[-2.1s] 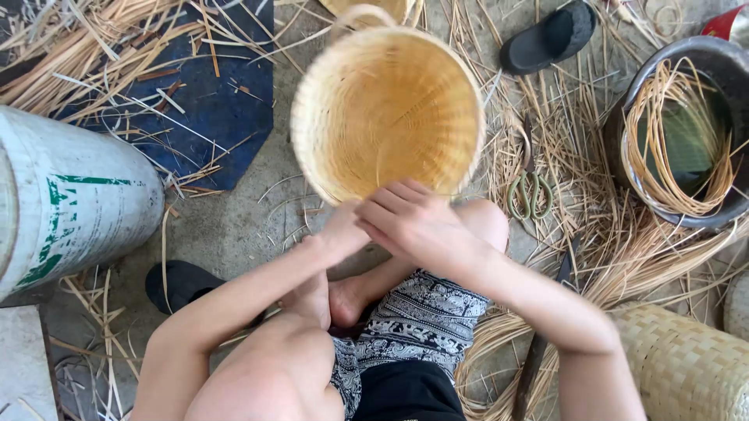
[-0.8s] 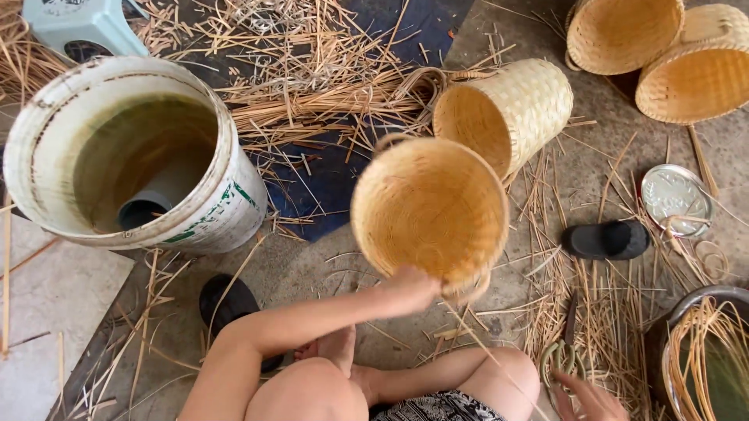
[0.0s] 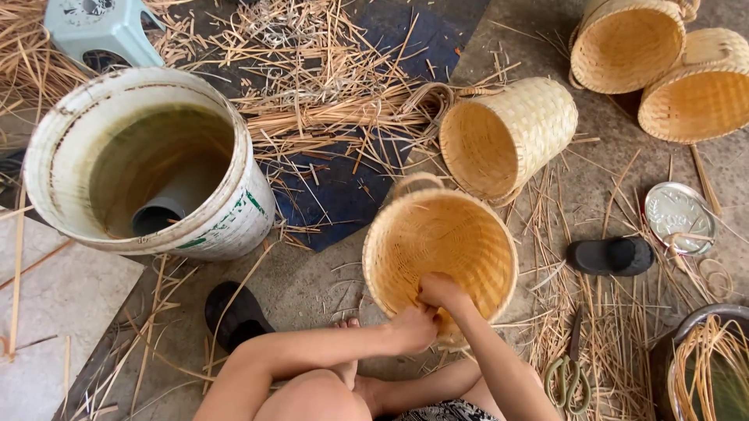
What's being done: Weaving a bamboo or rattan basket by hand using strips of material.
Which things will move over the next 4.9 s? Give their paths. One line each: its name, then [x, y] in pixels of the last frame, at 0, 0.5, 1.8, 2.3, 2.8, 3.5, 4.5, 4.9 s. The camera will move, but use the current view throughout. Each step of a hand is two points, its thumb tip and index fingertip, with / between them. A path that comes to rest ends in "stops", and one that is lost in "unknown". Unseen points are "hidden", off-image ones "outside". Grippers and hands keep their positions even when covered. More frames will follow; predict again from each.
woven bamboo basket with handles: [440, 262] [454, 306] [426, 264] [432, 273] [434, 279] [437, 243] [454, 289] [450, 292]
thin rattan binding strip: [433, 318] [476, 334] [473, 329] [511, 396] [489, 393] [444, 349] [489, 327] [425, 299]
left hand: [425, 333]/[427, 324] [452, 301]/[445, 307] [409, 246]/[414, 250] [427, 270]/[428, 269] [432, 282]/[420, 283] [417, 320]/[422, 317] [397, 339]/[408, 324] [394, 343]/[405, 326]
right hand: [423, 298]/[425, 297] [478, 338]/[475, 338] outside [474, 323]/[475, 313] [457, 321]/[454, 301] [451, 307]/[456, 306] [446, 305]/[443, 304] [431, 309]/[435, 307]

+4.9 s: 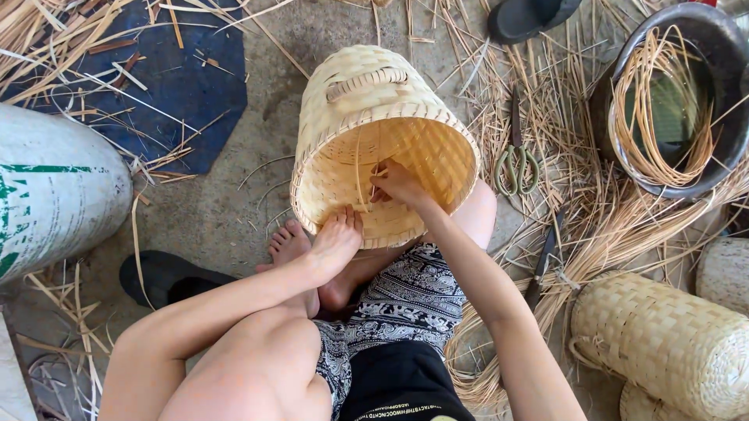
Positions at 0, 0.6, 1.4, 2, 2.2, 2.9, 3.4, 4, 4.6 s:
woven bamboo basket with handles: [383, 150] [380, 153] [383, 141] [371, 146] [367, 146] [380, 154] [372, 147] [370, 141] [364, 141]
thin rattan binding strip: [360, 170] [345, 191] [353, 173] [346, 277] [377, 264] [391, 295] [399, 292] [399, 269] [393, 269]
left hand: [349, 233]/[352, 210] [343, 236]/[351, 211] [336, 220]/[334, 217] [331, 226]/[334, 214] [342, 233]/[349, 206] [346, 241]/[348, 233] [350, 241]/[353, 226] [359, 234]/[363, 217] [359, 228]/[363, 204]
right hand: [371, 178]/[375, 172] [362, 178]/[368, 178] [369, 218]/[366, 211] [369, 364]/[347, 362] [372, 223]/[376, 212] [371, 204]/[372, 197] [367, 196]/[369, 195] [342, 192]/[347, 192] [460, 394]/[462, 397]

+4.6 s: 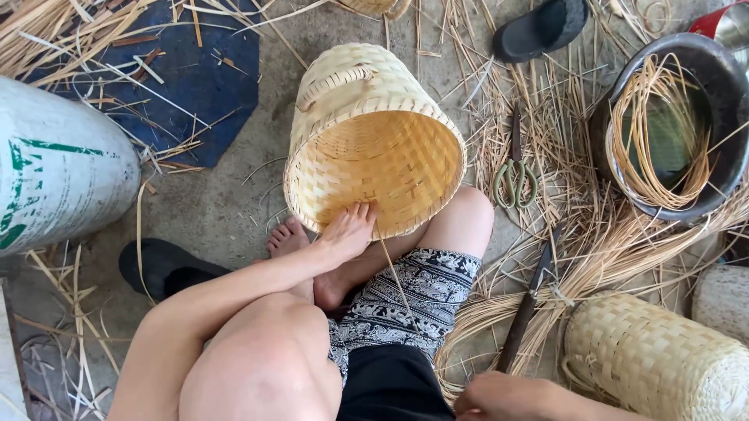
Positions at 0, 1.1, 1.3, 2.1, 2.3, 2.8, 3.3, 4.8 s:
woven bamboo basket with handles: [373, 145] [371, 131] [370, 129] [381, 123] [389, 130] [391, 101] [354, 150] [684, 333]
green-handled scissors: [515, 167] [517, 173] [509, 175] [454, 218] [447, 215] [519, 171] [512, 180] hidden
thin rattan binding strip: [394, 271] [391, 278] [386, 270] [430, 265] [432, 267] [386, 267] [395, 257] hidden
left hand: [364, 229]/[368, 206] [373, 230]/[364, 208] [382, 220]/[373, 202] [375, 194]/[366, 164] [380, 194]/[370, 165] [379, 200]/[374, 182] [360, 127]/[347, 104] [685, 205]/[728, 114]
right hand: [457, 395]/[458, 398] [510, 192]/[511, 192] [502, 196]/[525, 188] [474, 235]/[496, 217] [466, 228]/[486, 213] [523, 202]/[542, 186] [507, 194]/[522, 194] [708, 269]/[686, 245]

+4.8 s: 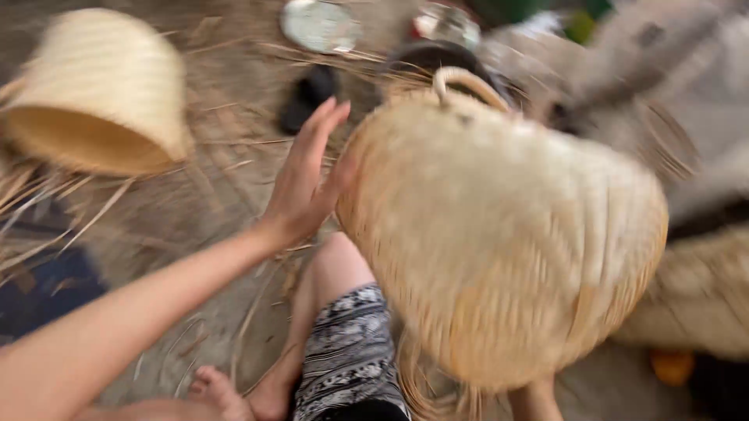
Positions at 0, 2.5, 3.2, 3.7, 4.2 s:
woven bamboo basket with handles: [99, 94] [161, 114] [176, 161] [218, 263] [219, 262]
thin rattan binding strip: hidden hidden hidden [269, 149] [255, 139]
left hand: [360, 171]/[344, 111] [160, 117]/[132, 129] [159, 157]/[173, 157] [223, 344]/[230, 329] [118, 268]/[165, 254]

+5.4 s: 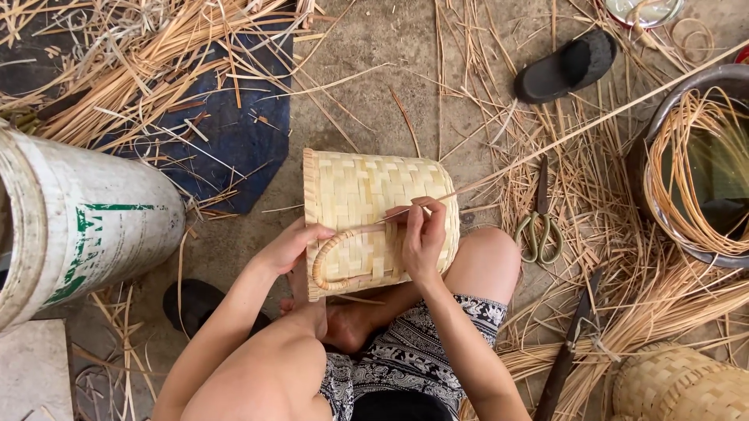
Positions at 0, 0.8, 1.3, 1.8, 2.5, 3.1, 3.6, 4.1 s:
woven bamboo basket with handles: [378, 221] [364, 170] [363, 176] [370, 181] [370, 215] [373, 212] [372, 214] [388, 191]
thin rattan binding strip: [562, 140] [377, 98] [418, 57] [406, 114] [385, 222] [373, 208] [372, 216] [350, 287]
left hand: [328, 231]/[342, 219] [338, 182]/[357, 177] [355, 192]/[358, 183] [344, 188]/[358, 179] [327, 198]/[348, 195] [328, 194]/[345, 200] [332, 202]/[351, 205] [347, 224]/[364, 209]
right hand: [414, 208]/[413, 203] [386, 256]/[380, 252] [371, 203]/[378, 187] unknown

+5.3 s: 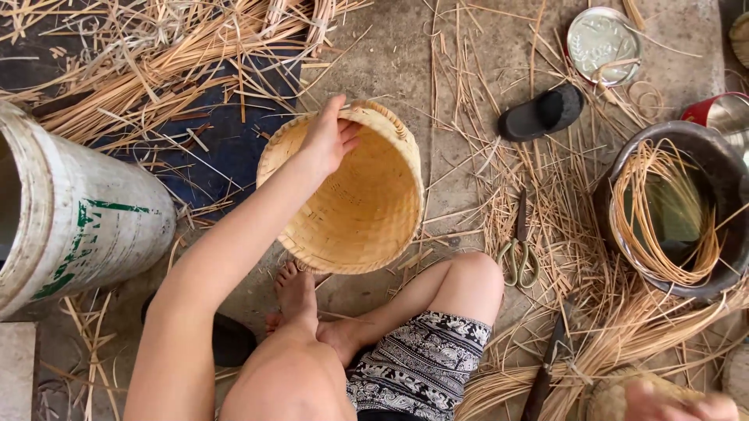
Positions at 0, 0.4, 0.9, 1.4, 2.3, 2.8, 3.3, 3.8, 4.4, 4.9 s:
woven bamboo basket with handles: [342, 189] [359, 195] [359, 195] [333, 208] [353, 254] [349, 257] [359, 253] [358, 250] [362, 248] [373, 248]
thin rattan binding strip: hidden [369, 233] [370, 219] [344, 242] [397, 265] [368, 176] [376, 218] [383, 256] [383, 263] [543, 298]
left hand: [339, 96]/[350, 106] [360, 100]/[359, 111] [363, 104]/[366, 116] [343, 158]/[357, 157] [345, 237]/[348, 248] [356, 237]/[365, 248] [363, 235]/[369, 249] [356, 225]/[369, 238] [353, 229]/[366, 239] [371, 239]/[376, 249]
right hand: [613, 384]/[606, 363] [383, 178]/[373, 177] [381, 152]/[368, 156] [366, 265]/[369, 235] [451, 266]/[445, 258] [385, 257]/[382, 249] unknown

